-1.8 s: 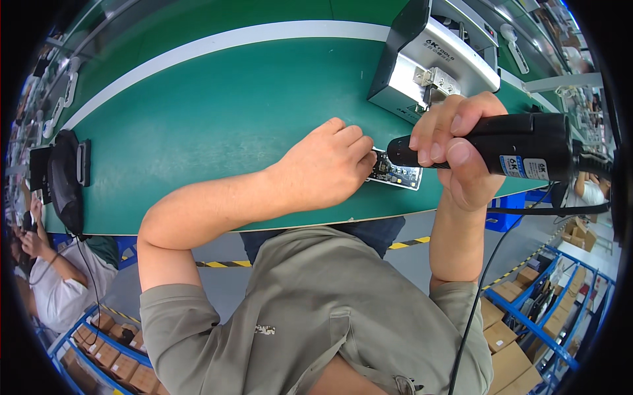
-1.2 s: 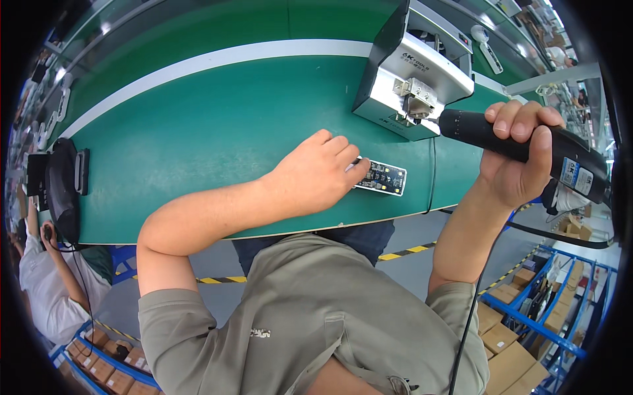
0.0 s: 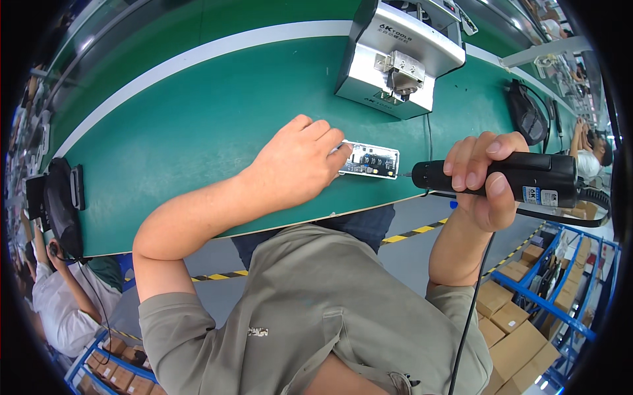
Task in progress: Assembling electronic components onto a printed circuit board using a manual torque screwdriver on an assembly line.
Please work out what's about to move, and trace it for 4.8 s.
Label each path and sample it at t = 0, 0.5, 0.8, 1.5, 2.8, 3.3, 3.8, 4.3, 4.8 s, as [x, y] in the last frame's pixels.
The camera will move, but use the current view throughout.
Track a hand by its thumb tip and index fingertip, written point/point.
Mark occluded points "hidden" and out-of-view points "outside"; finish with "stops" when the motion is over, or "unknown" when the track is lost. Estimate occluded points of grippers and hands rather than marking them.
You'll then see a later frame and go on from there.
black electric screwdriver: [500, 178] [492, 186] [491, 188] [520, 114] [448, 185] [500, 156] [476, 135] stops
white round-headed device with exposed circuit board: [354, 158] [353, 160] [353, 161] [347, 167] [343, 163] [332, 179] [113, 60] [67, 102] [67, 102]
white round-headed device with exposed circuit board: [464, 18] [464, 18] [464, 18] [464, 18] [464, 18] [464, 18] [464, 18] [464, 18] outside
right hand: [492, 181]/[495, 143] [482, 194]/[491, 162] [479, 202]/[490, 169] [523, 100]/[517, 77] [417, 195]/[425, 163] [504, 147]/[505, 120] [467, 124]/[471, 104] stops

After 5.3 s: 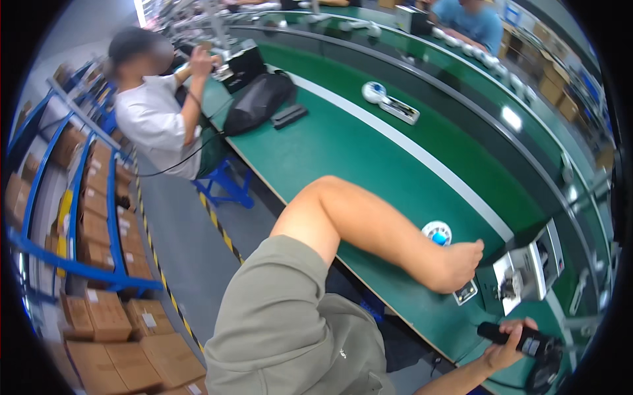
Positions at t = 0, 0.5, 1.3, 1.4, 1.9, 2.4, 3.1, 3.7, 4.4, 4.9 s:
black electric screwdriver: [516, 339] [546, 329] [535, 322] [533, 325] [523, 330] [525, 323] [541, 304] [529, 314] [526, 321] [520, 321]
white round-headed device with exposed circuit board: [450, 263] [459, 292] [454, 293] [454, 294] [452, 295] [453, 295] [451, 293] [452, 293] [455, 296] [456, 298]
left hand: [453, 273]/[457, 266] [436, 291]/[446, 283] [432, 291]/[447, 286] [433, 291]/[447, 285] [436, 291]/[448, 286] [436, 291]/[447, 285] [432, 290]/[446, 285] [450, 298]/[464, 287] [457, 295]/[460, 291] [455, 300]/[455, 293]
right hand: [516, 324]/[526, 315] [553, 321]/[560, 308] [539, 318]/[550, 301] [535, 324]/[546, 305] [521, 325]/[531, 313] [525, 319]/[531, 310] [548, 298]/[555, 282] [541, 330]/[555, 299] [534, 343]/[551, 313] [526, 345]/[544, 318]

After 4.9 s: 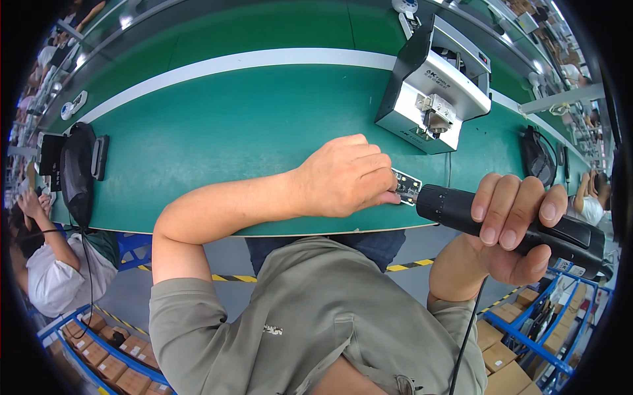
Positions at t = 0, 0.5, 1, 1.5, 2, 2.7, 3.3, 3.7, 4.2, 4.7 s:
black electric screwdriver: [512, 223] [500, 228] [492, 192] [477, 176] [474, 177] [537, 183] [477, 223] [464, 220] [537, 219] [541, 182]
white round-headed device with exposed circuit board: [394, 184] [391, 181] [379, 175] [378, 179] [376, 183] [377, 189] [372, 186] [368, 184] [371, 193] [374, 193]
left hand: [392, 191]/[384, 186] [388, 193]/[382, 183] [363, 188]/[367, 172] [361, 189]/[369, 171] stops
right hand: [536, 269]/[555, 215] [513, 278]/[533, 218] [500, 201]/[504, 159] [482, 180]/[480, 140] [469, 175]/[474, 144] [541, 169]/[546, 143] [474, 236]/[476, 189] [443, 233]/[451, 195] [561, 219]/[568, 194] [541, 158]/[546, 137]

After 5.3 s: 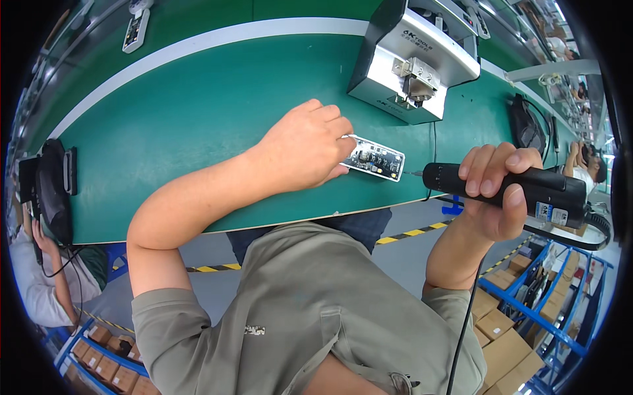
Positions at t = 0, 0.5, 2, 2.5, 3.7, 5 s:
black electric screwdriver: [506, 187] [494, 188] [481, 151] [482, 147] [524, 121] [502, 152]
white round-headed device with exposed circuit board: [359, 154] [367, 150] [94, 54] stops
white round-headed device with exposed circuit board: [137, 22] [137, 22] [98, 53] [125, 30] [295, 112] [388, 145]
left hand: [336, 164]/[345, 145] [341, 164]/[345, 145] [99, 66]/[96, 57] [116, 69]/[116, 48] [276, 99]/[307, 84] [343, 167]/[351, 145]
right hand: [512, 193]/[515, 157] [486, 197]/[493, 167] [472, 144]/[473, 125] [461, 138]/[467, 121] [503, 97]/[514, 86] [493, 146]/[496, 119]

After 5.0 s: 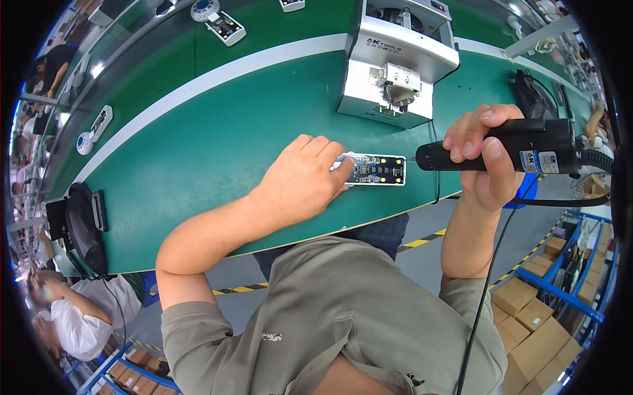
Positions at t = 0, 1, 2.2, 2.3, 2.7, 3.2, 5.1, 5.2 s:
black electric screwdriver: [497, 149] [511, 122] [446, 114] [443, 113] [432, 106] [493, 101] [432, 145] [428, 146]
right hand: [486, 143]/[485, 111] [507, 107]/[511, 85] [434, 116]/[423, 87] [430, 116]/[421, 87] [412, 112]/[405, 88] [497, 88]/[494, 64] [429, 159]/[417, 120] [424, 163]/[415, 125]

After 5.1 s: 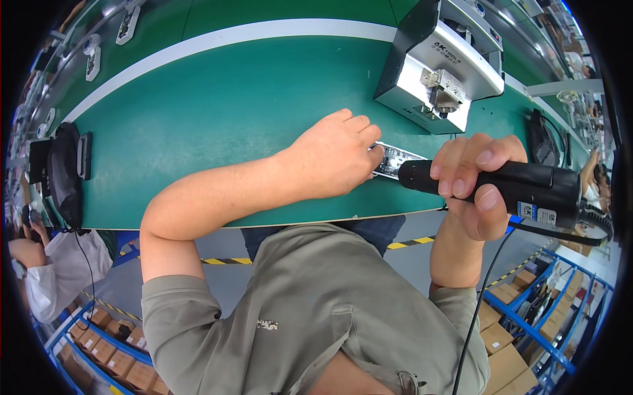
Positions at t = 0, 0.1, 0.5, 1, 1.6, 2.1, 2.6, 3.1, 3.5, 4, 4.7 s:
black electric screwdriver: [492, 188] [489, 189] [481, 190] [548, 156] [530, 191] [519, 211] [512, 218] [514, 192] [511, 187] [507, 180] [507, 188]
white round-headed device with exposed circuit board: hidden [382, 160] [380, 158] [382, 163] [383, 162] [384, 164] [383, 164] [382, 167] [366, 166] outside [191, 0]
white round-headed device with exposed circuit board: [546, 72] [546, 72] [546, 72] [546, 72] [546, 72] [546, 72] [546, 72] [546, 72] [546, 72] [546, 72] outside
right hand: [483, 200]/[487, 158] [478, 203]/[484, 162] [452, 206]/[467, 172] [554, 143]/[557, 126] [536, 191]/[543, 157] [519, 213]/[526, 182] [501, 227]/[516, 202] [512, 182]/[523, 159] [502, 173]/[512, 157] [500, 162]/[510, 147] [498, 172]/[510, 157]

